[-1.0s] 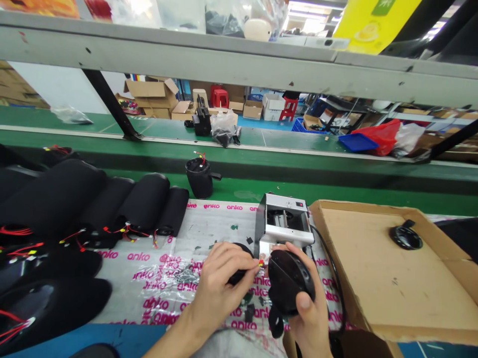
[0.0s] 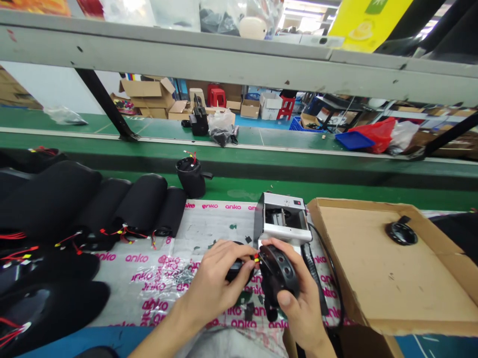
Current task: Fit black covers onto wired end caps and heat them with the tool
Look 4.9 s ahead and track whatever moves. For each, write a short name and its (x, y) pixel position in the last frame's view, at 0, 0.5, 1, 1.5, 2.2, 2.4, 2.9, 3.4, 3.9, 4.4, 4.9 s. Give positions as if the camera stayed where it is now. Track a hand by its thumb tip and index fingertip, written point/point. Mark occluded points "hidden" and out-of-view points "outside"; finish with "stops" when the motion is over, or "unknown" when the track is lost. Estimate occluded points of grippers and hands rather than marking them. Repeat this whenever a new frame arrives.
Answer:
black round cover with strap: (279, 273) (276, 276) (279, 272) (277, 273) (246, 272) (233, 268) stops
black fabric cylinder with wires: (238, 263) (237, 263) (236, 264) (238, 264) (225, 264) (226, 273) (230, 274) stops
left hand: (250, 261)/(257, 259) (251, 263)/(258, 265) (253, 264)/(256, 266) (255, 266)/(257, 270) (235, 262)/(237, 260) (213, 257)/(227, 242) (232, 261)/(235, 254) (229, 256)/(235, 239) (213, 256)/(228, 243) (223, 247)/(227, 247) (232, 241)/(254, 252)
right hand: (282, 290)/(272, 243) (268, 300)/(268, 245) (293, 272)/(271, 239) (280, 289)/(269, 245) (239, 293)/(250, 239) (224, 302)/(250, 234) (238, 282)/(253, 243) (246, 284)/(252, 244) (249, 273)/(251, 250) (252, 269)/(251, 258) (285, 270)/(277, 264)

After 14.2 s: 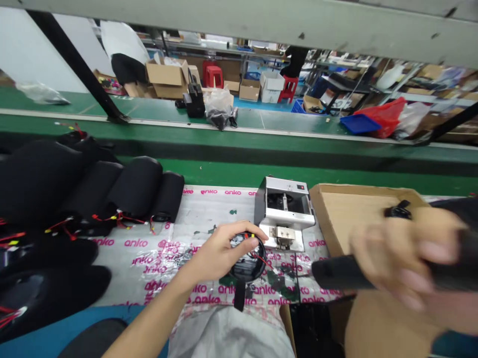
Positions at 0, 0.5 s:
black electric screwdriver: (297, 264) (255, 282)

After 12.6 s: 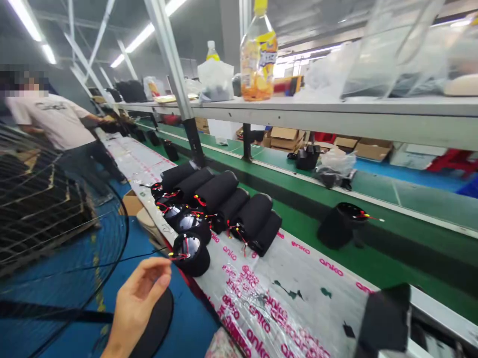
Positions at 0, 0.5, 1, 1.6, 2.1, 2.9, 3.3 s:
black fabric cylinder with wires: (192, 254) (195, 266) (315, 318) (337, 355) (350, 353) outside outside
left hand: (169, 273)/(167, 266) (207, 270)/(185, 249) (338, 348)/(301, 283) outside outside outside outside

